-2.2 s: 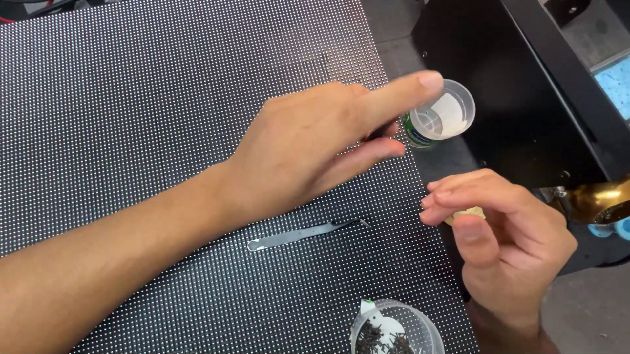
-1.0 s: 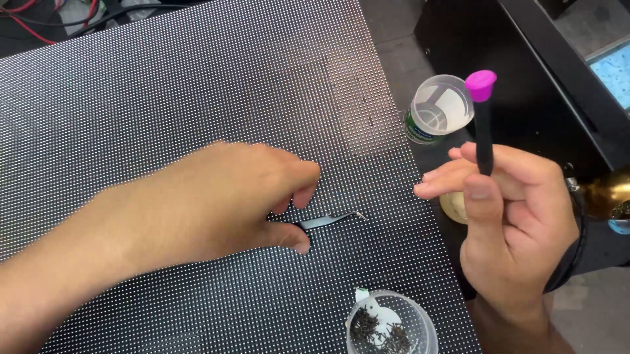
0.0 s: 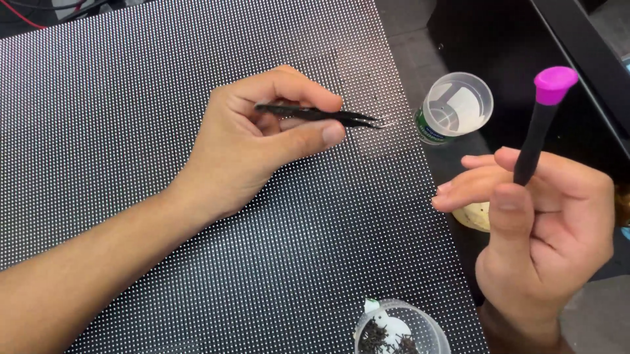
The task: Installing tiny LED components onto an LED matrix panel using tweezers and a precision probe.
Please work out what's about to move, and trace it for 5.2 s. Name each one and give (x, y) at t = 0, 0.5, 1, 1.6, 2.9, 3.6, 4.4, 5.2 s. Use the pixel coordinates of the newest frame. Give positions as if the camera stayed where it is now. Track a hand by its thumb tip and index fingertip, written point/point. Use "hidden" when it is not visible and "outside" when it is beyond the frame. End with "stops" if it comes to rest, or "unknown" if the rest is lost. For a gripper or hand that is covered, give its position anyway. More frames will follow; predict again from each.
black curved-tip tweezers: (317, 115) (310, 114) (315, 122) (321, 136) (324, 121) (482, 66) (403, 325) outside
black precision screwdriver with magenta cap: (537, 138) (533, 138) (525, 141) (522, 141) (445, 282) (436, 322) (581, 225) (507, 257)
left hand: (338, 134)/(335, 109) (339, 139)/(335, 111) (342, 144)/(341, 128) (344, 164)/(343, 143) (353, 143)/(344, 120) (512, 95)/(522, 74) outside outside
right hand: (515, 186)/(521, 160) (510, 181)/(516, 159) (507, 183)/(511, 161) (506, 182)/(508, 161) (490, 268)/(443, 260) (462, 304)/(451, 305) (588, 247)/(535, 225) (524, 274)/(479, 247)

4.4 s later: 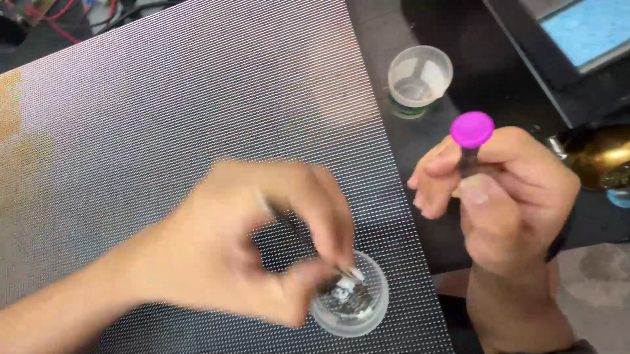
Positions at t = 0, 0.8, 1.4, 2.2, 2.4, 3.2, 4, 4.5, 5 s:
black curved-tip tweezers: (300, 234) (298, 284) (304, 180) (298, 195) (302, 195) (307, 189) stops
black precision screwdriver with magenta cap: (469, 157) (407, 190) (444, 118) (409, 96) (409, 92) outside (337, 32) (334, 28) hidden
left hand: (328, 264)/(329, 251) (301, 303)/(313, 290) (288, 227)/(299, 194) (298, 220)/(287, 204) (303, 222)/(294, 204) (345, 38)/(354, 22) (342, 66)/outside (345, 50)/outside (339, 38)/outside
right hand: (467, 174)/(439, 164) (418, 201)/(388, 184) (437, 158)/(418, 140) (422, 141)/(420, 145) (422, 137)/(417, 140) (382, 136)/(369, 135) (343, 169)/(357, 170) (344, 167)/(358, 168) (345, 169)/(356, 164)

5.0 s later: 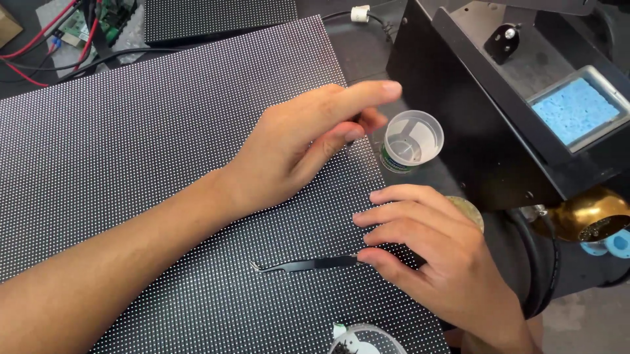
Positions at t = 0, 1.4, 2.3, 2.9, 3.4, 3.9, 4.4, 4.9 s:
left hand: (356, 127)/(388, 90) (375, 146)/(398, 104) (365, 134)/(384, 93) (357, 126)/(381, 97) (338, 118)/(381, 105) (347, 115)/(384, 102) (350, 111)/(380, 92) (355, 113)/(384, 95)
right hand: (361, 256)/(369, 246) (360, 255)/(365, 245) (362, 257)/(367, 246) (444, 163)/(393, 131) (386, 131)/(383, 163) (390, 124)/(345, 130) (395, 122)/(338, 118) (404, 124)/(348, 127)

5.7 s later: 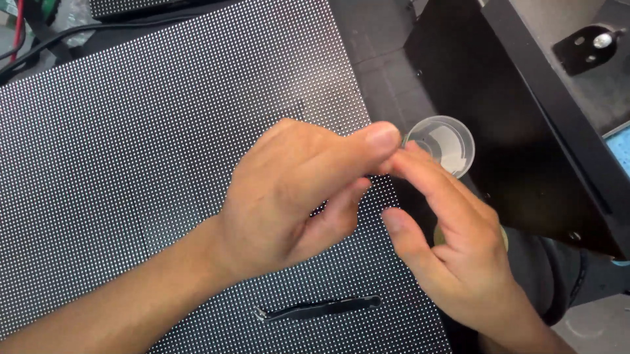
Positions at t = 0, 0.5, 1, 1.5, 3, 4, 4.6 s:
black precision screwdriver with magenta cap: hidden (503, 172) (529, 179) (544, 177) (527, 294) (469, 349) outside
left hand: (358, 177)/(389, 139) (358, 117)/(412, 171) (371, 154)/(409, 199) (387, 175)/(395, 208) outside/(403, 353) outside/(393, 347) outside/(377, 346)
right hand: (394, 214)/(391, 161) (450, 201)/(437, 171) (494, 204)/(473, 174) (510, 209)/(489, 176) (469, 325)/(470, 292) (397, 333)/(394, 322) (388, 330)/(387, 331)

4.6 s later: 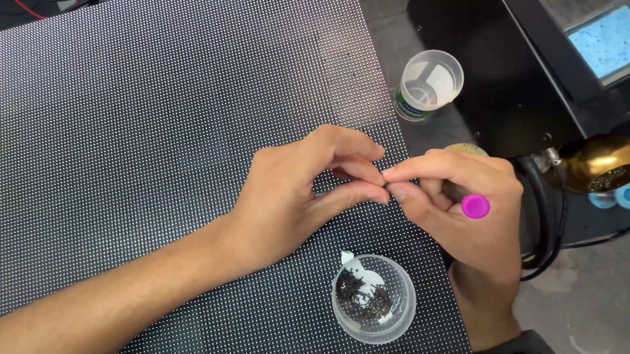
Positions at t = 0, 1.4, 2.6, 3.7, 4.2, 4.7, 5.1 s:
left hand: (385, 203)/(376, 153) (389, 196)/(391, 180) (386, 199)/(393, 189) (384, 212)/(389, 186) (383, 197)/(386, 194) (379, 193)/(378, 196) (379, 191)/(397, 179)
right hand: (386, 180)/(385, 175) (392, 181)/(391, 178) (399, 185)/(397, 189) (390, 187)/(399, 197) (393, 188)/(400, 196) (391, 188)/(397, 195) (397, 186)/(400, 193)

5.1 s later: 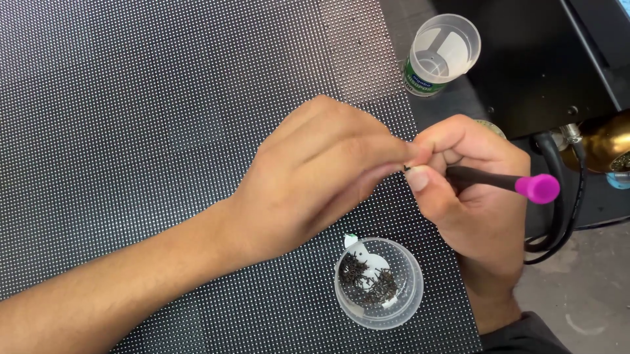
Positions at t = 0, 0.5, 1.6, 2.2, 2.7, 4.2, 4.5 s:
black precision screwdriver with magenta cap: (482, 178) (474, 182) (473, 302) hidden hidden outside outside
left hand: (390, 166)/(410, 152) (399, 166)/(401, 162) (366, 132)/(372, 137) (421, 125)/(423, 123) (474, 51)/(466, 50) (442, 46)/(447, 48) outside/(622, 38)
right hand: (407, 162)/(411, 169) (402, 163)/(410, 173) (395, 256)/(387, 268) outside outside unknown

